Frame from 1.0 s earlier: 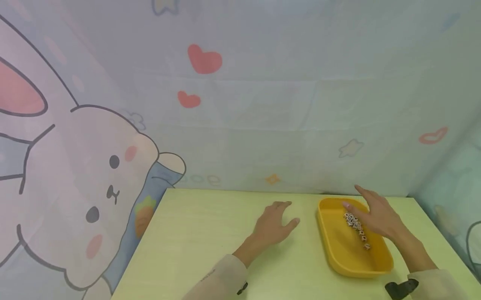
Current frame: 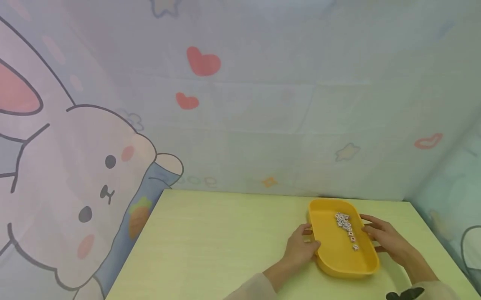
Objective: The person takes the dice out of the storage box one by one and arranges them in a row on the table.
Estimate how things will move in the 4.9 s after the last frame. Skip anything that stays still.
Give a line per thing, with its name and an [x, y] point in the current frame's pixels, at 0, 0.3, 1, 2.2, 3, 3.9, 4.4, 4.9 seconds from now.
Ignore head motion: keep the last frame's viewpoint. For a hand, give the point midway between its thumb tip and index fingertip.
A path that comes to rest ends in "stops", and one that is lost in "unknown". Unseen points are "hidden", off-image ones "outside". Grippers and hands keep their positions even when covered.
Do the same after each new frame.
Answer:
yellow plastic storage box: [343, 238] [327, 229] [320, 230] stops
small white die: [356, 247] [356, 247] [356, 247] [335, 236] [334, 231] [333, 225] [305, 208] [284, 217]
left hand: [310, 228] [295, 221] [289, 217] [327, 234] [327, 231] [326, 223] [301, 208] [279, 214]
right hand: [352, 216] [337, 210] [332, 213] stops

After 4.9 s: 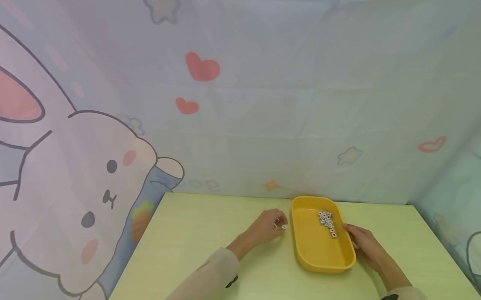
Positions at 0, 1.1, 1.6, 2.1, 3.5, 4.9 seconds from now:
small white die: [284, 227] [277, 237] stops
left hand: [280, 222] [275, 230] [298, 218] [324, 224] [329, 236] [329, 238]

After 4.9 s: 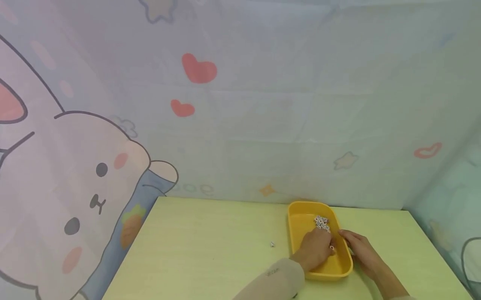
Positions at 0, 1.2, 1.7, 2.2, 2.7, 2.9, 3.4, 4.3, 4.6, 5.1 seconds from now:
small white die: [331, 247] [329, 235] [293, 222] [269, 233] [268, 239] [268, 241] [269, 242] hidden hidden hidden
left hand: [325, 244] [324, 232] [290, 220] [267, 230] [266, 235] [267, 237] [268, 238] [273, 234] [286, 225] [311, 225]

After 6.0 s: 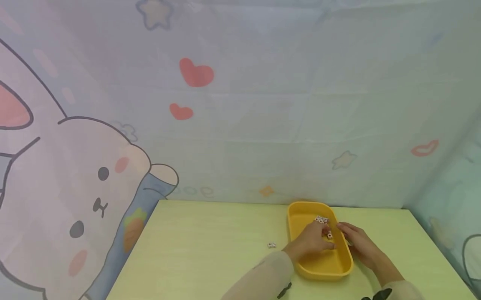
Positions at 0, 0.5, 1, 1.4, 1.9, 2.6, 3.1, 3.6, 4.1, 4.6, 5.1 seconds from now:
small white die: [329, 236] [329, 239] [330, 243] [330, 242] [332, 236] [274, 232] [265, 241] [266, 245] stops
left hand: [325, 233] [325, 236] [325, 238] [326, 237] [327, 232] [272, 228] [263, 237] [266, 240] [268, 240] [271, 239] [272, 239]

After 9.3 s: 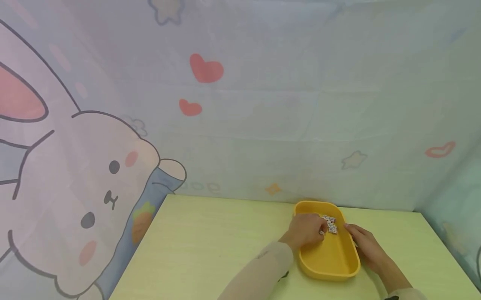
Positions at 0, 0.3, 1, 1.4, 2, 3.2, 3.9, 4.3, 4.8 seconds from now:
small white die: [322, 232] [321, 229] [322, 227] [322, 224] [283, 218] [268, 240] [269, 242] stops
left hand: [315, 229] [315, 225] [317, 224] [316, 220] [279, 215] [267, 235] [270, 238] [271, 239] [280, 224]

